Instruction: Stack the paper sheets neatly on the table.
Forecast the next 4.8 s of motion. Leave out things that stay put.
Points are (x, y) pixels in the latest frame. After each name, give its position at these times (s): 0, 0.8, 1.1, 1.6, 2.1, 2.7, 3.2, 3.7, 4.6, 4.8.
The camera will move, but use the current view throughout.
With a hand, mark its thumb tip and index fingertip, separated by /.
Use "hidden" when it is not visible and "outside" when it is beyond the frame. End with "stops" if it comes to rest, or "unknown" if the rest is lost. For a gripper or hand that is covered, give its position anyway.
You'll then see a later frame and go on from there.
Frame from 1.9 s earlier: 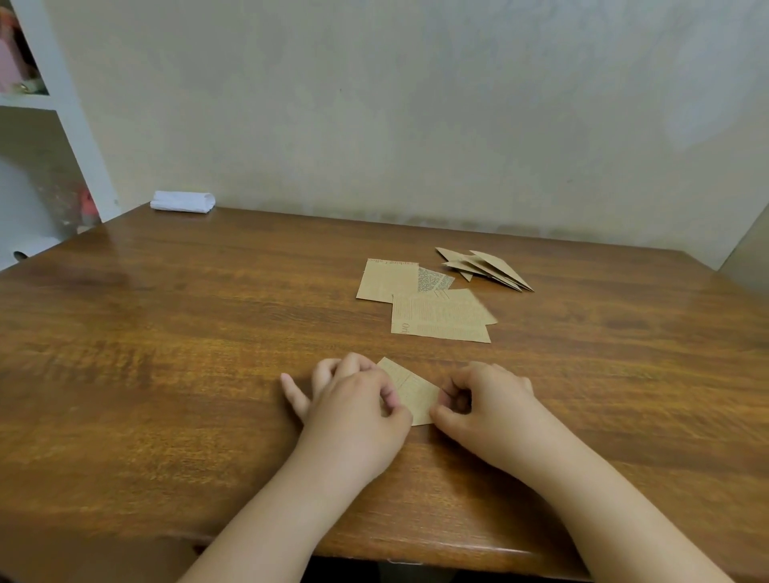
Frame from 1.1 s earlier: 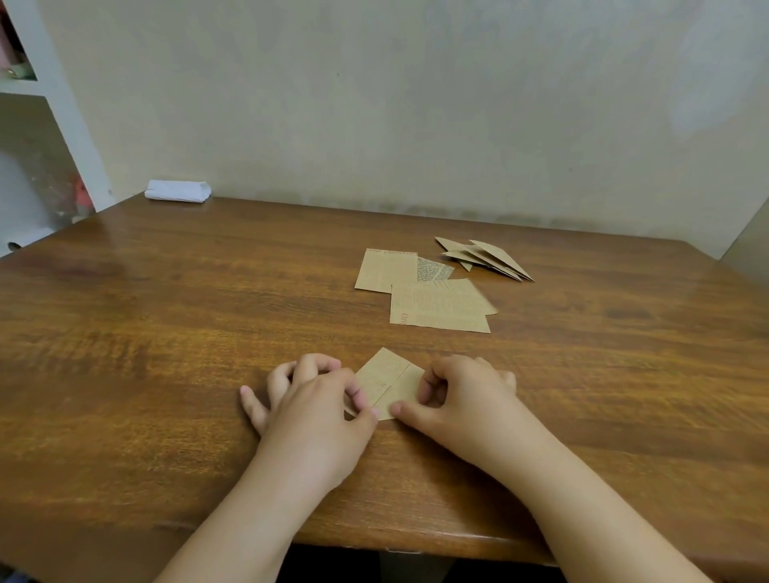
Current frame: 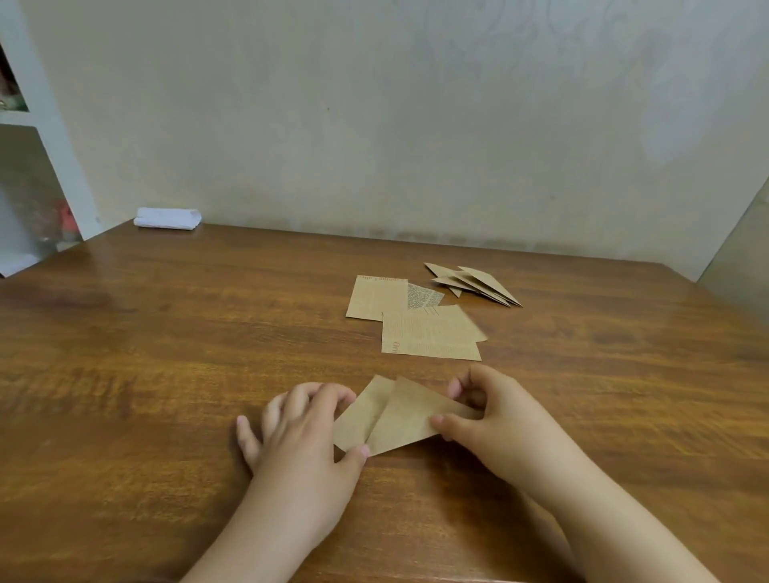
brown paper sheet folded into a triangle: (399, 416) (407, 329) (411, 400) (384, 340) (398, 340) (409, 301) (403, 303) (414, 316) (410, 323) (409, 321)
left hand: (370, 429)/(358, 389) (412, 352)/(407, 338) (424, 360)/(416, 342) (364, 325)/(363, 328) (370, 318)/(370, 281) (398, 348)/(403, 309) (387, 324)/(371, 282) (396, 339)/(398, 317) (406, 342)/(405, 339) (403, 340)/(406, 332)
right hand: (430, 411)/(442, 398) (458, 319)/(448, 331) (452, 355)/(446, 367) (422, 388)/(390, 333) (418, 354)/(418, 323) (442, 345)/(437, 331) (434, 335)/(447, 332) (432, 331)/(424, 322) (423, 345)/(421, 328) (432, 341)/(426, 335)

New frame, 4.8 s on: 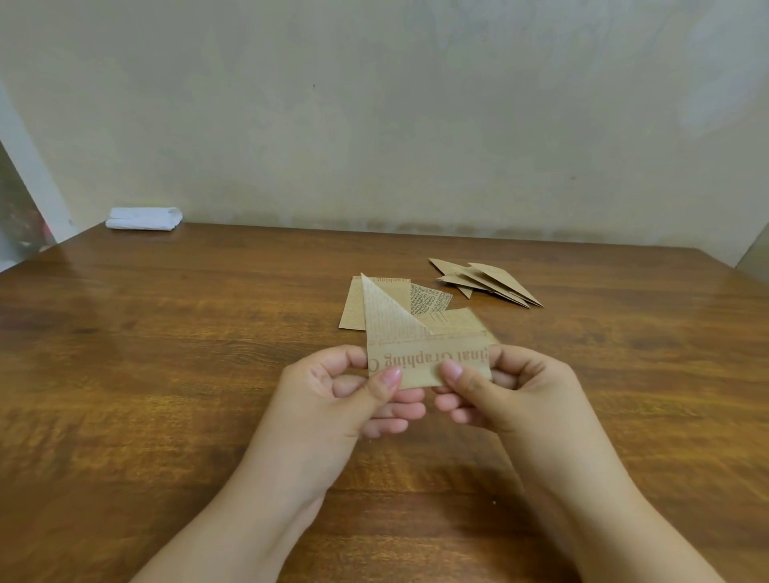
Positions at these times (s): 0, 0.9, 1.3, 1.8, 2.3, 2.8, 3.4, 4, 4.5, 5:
brown paper sheet folded into a triangle: (411, 346) (420, 363) (428, 456) (400, 458) (403, 462) (418, 459) (399, 465) (412, 459) (413, 447) (426, 294)
left hand: (403, 373)/(407, 359) (414, 391)/(412, 372) (425, 445)/(435, 434) (417, 454)/(426, 432) (398, 462)/(425, 420) (398, 466)/(426, 423) (384, 474)/(409, 457) (390, 468)/(418, 403) (399, 459)/(414, 379) (417, 290)/(427, 274)
right hand: (440, 374)/(434, 363) (445, 364)/(438, 384) (419, 434)/(432, 455) (396, 460)/(421, 470) (410, 466)/(428, 482) (468, 459)/(483, 473) (406, 479)/(427, 482) (460, 458)/(444, 416) (448, 474)/(452, 458) (450, 344)/(450, 335)

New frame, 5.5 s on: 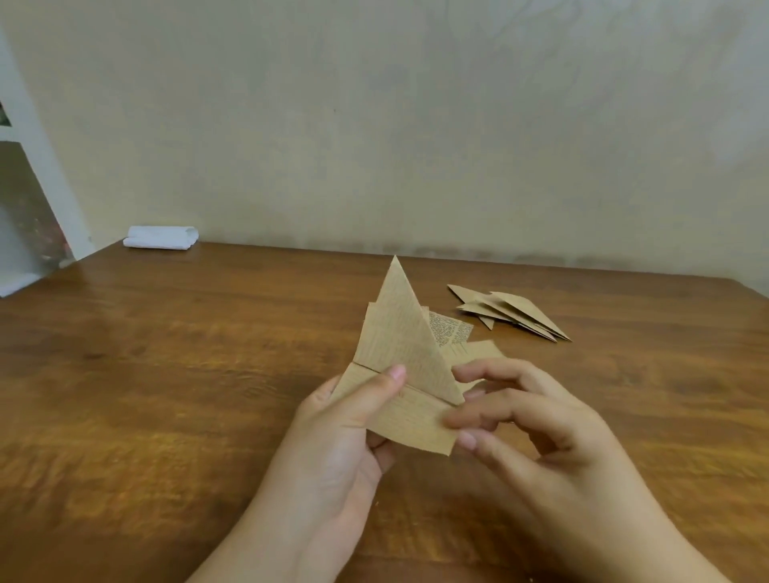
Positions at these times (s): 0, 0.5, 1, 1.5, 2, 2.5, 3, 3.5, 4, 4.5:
brown paper sheet folded into a triangle: (404, 367) (415, 372) (405, 409) (408, 411) (407, 413) (407, 413) (406, 413) (408, 417) stops
left hand: (409, 378)/(411, 358) (432, 394)/(425, 374) (477, 456)/(448, 409) (465, 452)/(451, 405) (459, 444)/(453, 399) (476, 457)/(447, 398) (474, 451)/(440, 397) (473, 459)/(445, 404) (455, 451)/(441, 409) (460, 468)/(434, 400)
right hand: (445, 443)/(442, 427) (465, 434)/(468, 421) (460, 440)/(490, 381) (453, 445)/(480, 382) (470, 441)/(460, 433) (477, 440)/(467, 468) (471, 449)/(472, 478) (463, 462)/(475, 491) (457, 473)/(467, 505) (481, 455)/(460, 440)

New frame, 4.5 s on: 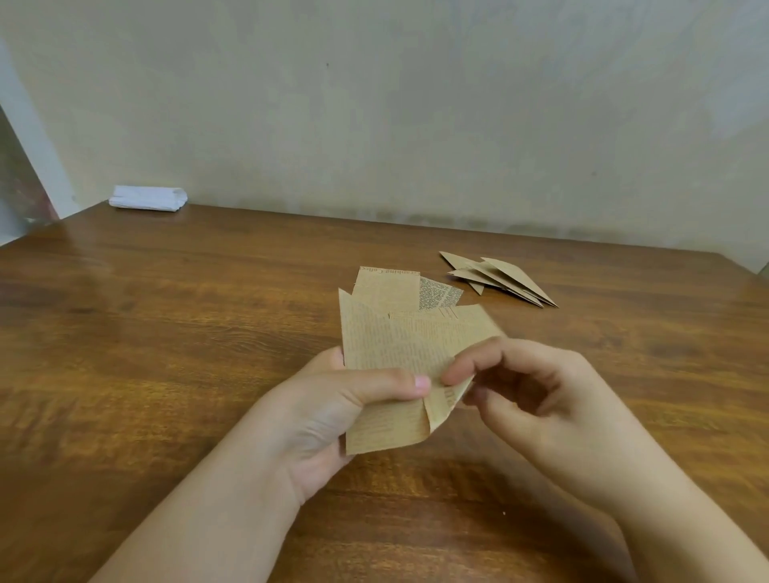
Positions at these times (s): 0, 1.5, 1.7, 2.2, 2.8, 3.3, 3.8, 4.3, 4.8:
brown paper sheet folded into a triangle: (390, 367) (430, 449) (423, 452) (426, 457) (426, 458) (426, 459) (432, 458) (434, 438) (432, 352)
left hand: (442, 409)/(420, 352) (431, 482)/(418, 503) (413, 484)/(406, 501) (411, 485)/(405, 498) (412, 486)/(406, 502) (410, 485)/(403, 501) (420, 488)/(445, 466) (395, 448)/(420, 451) (436, 378)/(440, 353)
right hand: (462, 399)/(442, 383) (435, 491)/(447, 502) (435, 488)/(448, 500) (455, 487)/(469, 503) (456, 485)/(477, 515) (495, 520)/(445, 514) (441, 499)/(427, 488) (425, 498)/(429, 486) (473, 396)/(475, 400)

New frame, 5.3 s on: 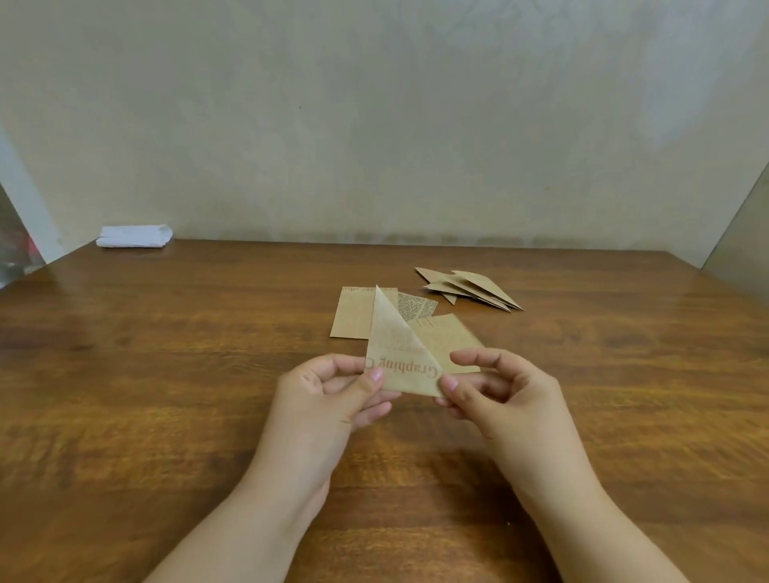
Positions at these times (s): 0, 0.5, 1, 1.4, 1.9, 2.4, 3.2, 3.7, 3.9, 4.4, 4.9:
brown paper sheet folded into a triangle: (396, 355) (413, 462) (419, 464) (417, 471) (420, 461) (419, 454) (422, 454) (457, 349) (491, 271) (471, 292) (483, 294)
brown paper sheet with red corner lettering: (437, 341) (437, 341) (437, 341) (437, 341) (437, 341) (437, 341) (437, 341) (437, 341) (437, 341) (426, 356) (437, 386)
brown paper sheet with red stripes: (460, 332) (460, 332) (460, 332) (460, 332) (460, 332) (460, 332) (460, 332) (460, 332) (460, 332) (460, 332) (439, 344)
left hand: (383, 369)/(380, 363) (415, 413)/(422, 412) (427, 458)/(419, 462) (385, 470)/(377, 468) (424, 413)/(425, 421) (427, 401)/(419, 413) (412, 395)/(415, 404) (409, 347)/(412, 345) (405, 364)/(420, 347) (409, 374)/(418, 365) (396, 399)/(418, 385)
right hand: (438, 379)/(449, 357) (481, 455)/(449, 455) (423, 465)/(440, 473) (469, 459)/(481, 471) (441, 428)/(446, 437) (439, 398)/(451, 417) (428, 440)/(457, 419) (495, 372)/(502, 367) (512, 290)/(524, 292) (475, 293)/(490, 283) (446, 425)/(453, 358)

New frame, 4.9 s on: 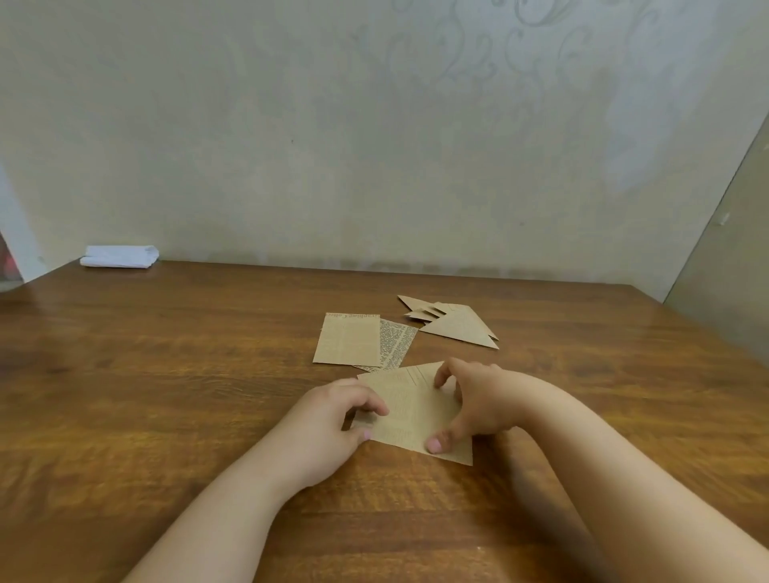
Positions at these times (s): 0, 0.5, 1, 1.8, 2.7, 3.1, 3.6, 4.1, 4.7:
brown paper sheet with red corner lettering: (415, 412) (417, 423) (418, 420) (369, 319) (367, 377) (371, 402) (377, 411) (382, 402) (384, 399)
brown paper sheet with red stripes: (416, 373) (421, 382) (428, 404) stops
left hand: (375, 425)/(396, 411) (375, 429)/(397, 415) (376, 427)/(398, 411) (380, 364)/(384, 341) (397, 395)/(374, 312) (393, 399)/(392, 369) (396, 396)/(395, 364) (392, 387)/(393, 358) (390, 383)/(390, 359)
right hand: (422, 451)/(431, 384) (426, 462)/(436, 406) (426, 438)/(438, 395) (439, 366)/(425, 362) (416, 383)/(430, 387) (415, 381)/(425, 384) (419, 375)/(429, 373) (436, 357)/(428, 367) (457, 338)/(439, 360)

